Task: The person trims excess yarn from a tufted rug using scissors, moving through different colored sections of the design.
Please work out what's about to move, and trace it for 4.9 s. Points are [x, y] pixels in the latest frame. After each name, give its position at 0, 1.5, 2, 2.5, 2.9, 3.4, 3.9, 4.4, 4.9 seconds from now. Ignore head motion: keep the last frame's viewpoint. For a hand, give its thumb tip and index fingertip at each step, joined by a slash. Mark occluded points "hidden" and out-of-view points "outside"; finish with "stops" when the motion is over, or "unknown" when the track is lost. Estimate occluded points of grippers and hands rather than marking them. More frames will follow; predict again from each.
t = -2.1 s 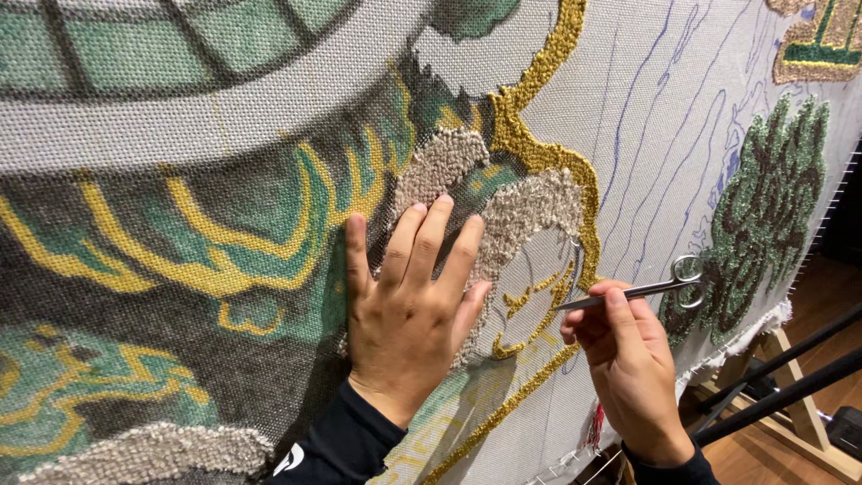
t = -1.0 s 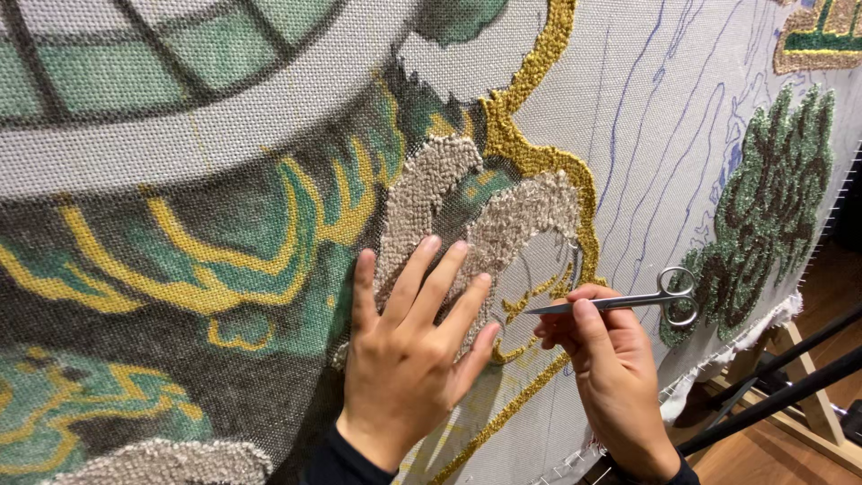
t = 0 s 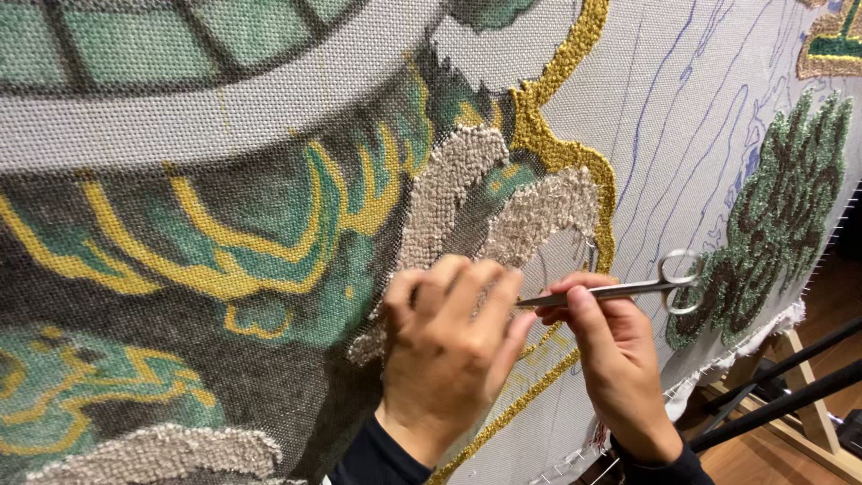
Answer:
small silver scissors: [610, 291] [503, 335] [483, 329] [476, 323] [476, 321] [489, 327] [496, 318] [509, 319] [511, 315]
left hand: [532, 322]/[516, 276] [437, 297]/[441, 248] [428, 293]/[439, 246] [428, 295]/[439, 247] [430, 295]/[439, 247] [446, 291]/[440, 248] [453, 294]/[440, 251] stops
right hand: [580, 295]/[555, 286] [497, 392]/[513, 333] [479, 380]/[489, 327] [473, 376]/[484, 325] [475, 377]/[488, 320] [483, 378]/[502, 322] [493, 367]/[507, 314] [501, 371]/[523, 319] [509, 360]/[521, 308]

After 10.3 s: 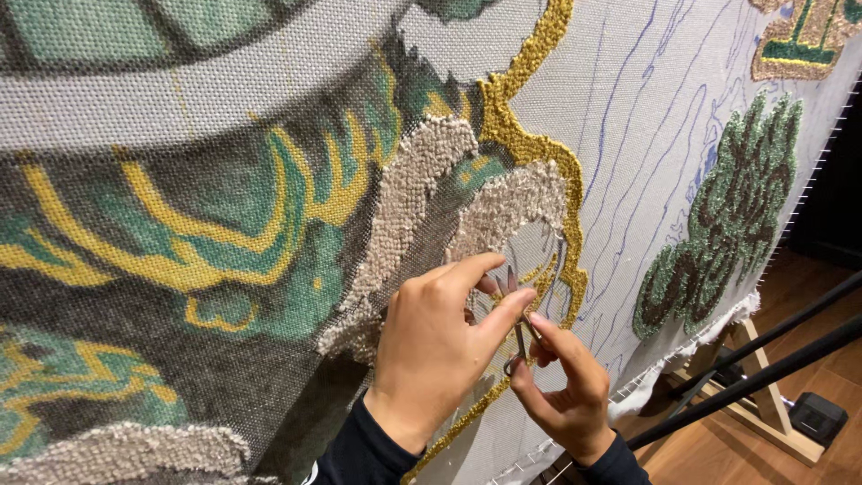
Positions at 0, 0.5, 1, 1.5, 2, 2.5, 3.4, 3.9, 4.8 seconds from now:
small silver scissors: [520, 323] [554, 306] [574, 297] [564, 328] [502, 362] [509, 333] [484, 345] [510, 315] [496, 294]
left hand: [525, 294]/[501, 260] [516, 309]/[503, 277] [528, 316]/[520, 290] [504, 331]/[495, 301] [505, 355]/[500, 343] [487, 342]/[485, 324] [475, 339]/[460, 310] [537, 377]/[505, 301] [553, 387]/[496, 297]
right hand: [518, 361]/[538, 314] [525, 368]/[525, 341] [542, 355]/[530, 346] [534, 377]/[524, 371] [515, 399]/[504, 358] [539, 361]/[523, 343] [501, 375]/[499, 331] [500, 358]/[512, 310] [507, 345]/[508, 295]

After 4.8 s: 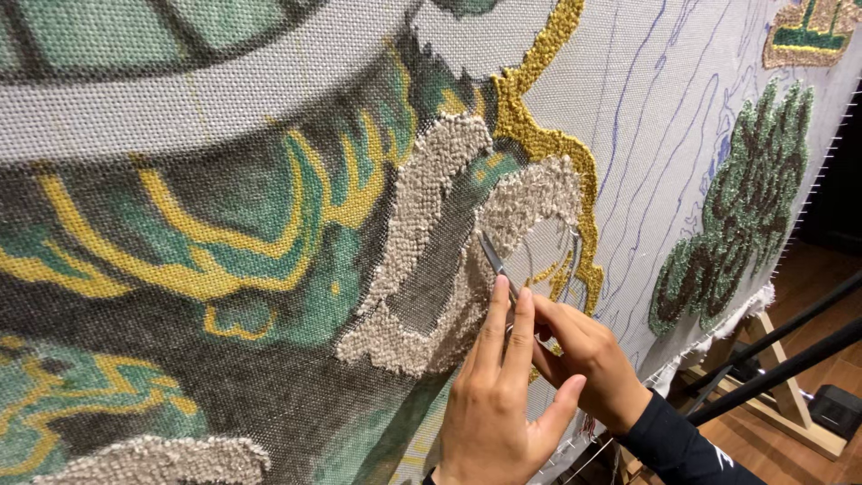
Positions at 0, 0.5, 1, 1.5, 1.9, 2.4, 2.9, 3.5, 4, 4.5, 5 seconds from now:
small silver scissors: [513, 290] [509, 288] [507, 286] [506, 284] [515, 285] [507, 284] [507, 283] [516, 278] [540, 284] [549, 283] [514, 293]
left hand: [576, 380]/[515, 291] [578, 384]/[515, 288] [578, 387]/[524, 286] [577, 386]/[526, 285] [576, 385]/[530, 292] [573, 378]/[520, 288] [572, 380]/[522, 287] [586, 390]/[527, 286] [570, 367]/[516, 281] [473, 232]/[473, 215] [473, 201]/[455, 201]
right hand: [525, 340]/[525, 290] [526, 339]/[524, 289] [521, 336]/[523, 293] [528, 341]/[526, 304] [527, 346]/[534, 294] [524, 338]/[528, 290] [524, 342]/[525, 294] [545, 347]/[540, 300] [556, 349]/[570, 302] [562, 348]/[578, 305] [523, 348]/[537, 299]

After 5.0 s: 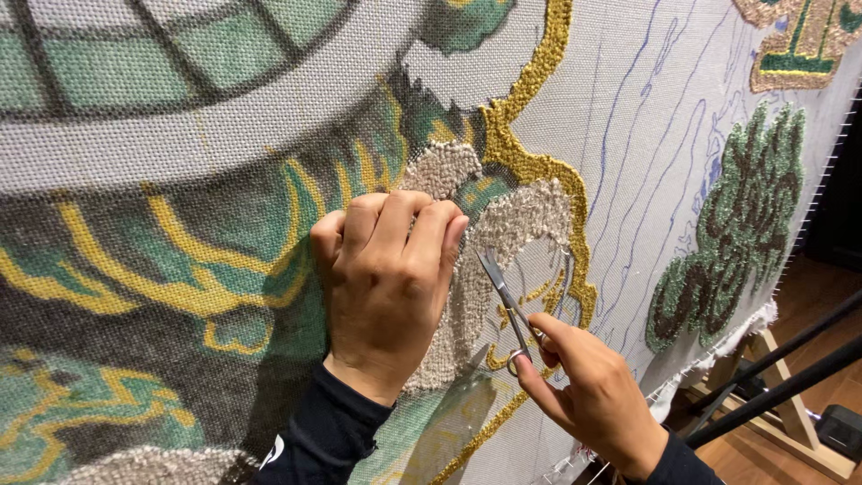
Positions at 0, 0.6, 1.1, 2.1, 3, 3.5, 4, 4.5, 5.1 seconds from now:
small silver scissors: [510, 307] [500, 294] [503, 286] [511, 292] [516, 297] [509, 282] [523, 282] [516, 290] [521, 290]
left hand: [466, 220]/[449, 220] [454, 225]/[453, 205] [453, 226]/[455, 207] [453, 227]/[454, 208] [484, 234]/[468, 236] [469, 233]/[471, 214] [475, 244]/[471, 212] [479, 214]/[467, 213] [464, 220]/[472, 201]
right hand: [520, 362]/[533, 313] [512, 344]/[524, 310] [515, 337]/[526, 299] [520, 330]/[523, 295] [526, 341]/[537, 302] [518, 329]/[530, 296] [524, 326]/[533, 300] [522, 338]/[535, 310] [525, 333]/[531, 310]

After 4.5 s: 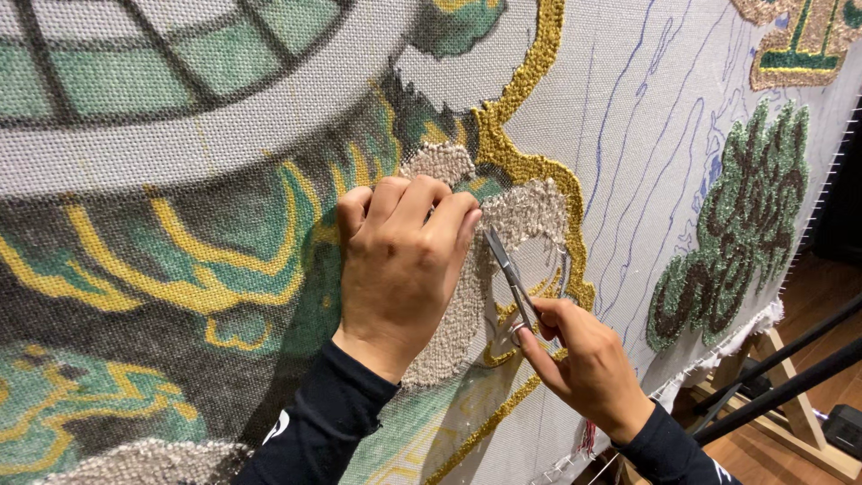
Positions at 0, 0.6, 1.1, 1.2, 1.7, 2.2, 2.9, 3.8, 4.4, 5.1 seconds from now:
small silver scissors: [517, 287] [521, 288] [512, 284] [510, 283] [517, 286] [506, 282] [508, 280] [515, 281] [505, 273] [507, 272]
left hand: [478, 212]/[467, 211] [464, 217]/[471, 199] [459, 219]/[471, 195] [459, 220]/[471, 197] [477, 236]/[479, 207] [471, 240]/[475, 206] [472, 243]/[473, 204] [473, 242]/[474, 198] [472, 242]/[471, 196] [478, 233]/[477, 191]
right hand: [523, 334]/[536, 307] [526, 330]/[532, 307] [515, 329]/[528, 304] [514, 325]/[527, 301] [517, 339]/[535, 309] [514, 328]/[526, 302] [513, 328]/[527, 304] [520, 325]/[527, 302] [510, 319]/[523, 299] [512, 324]/[527, 300]

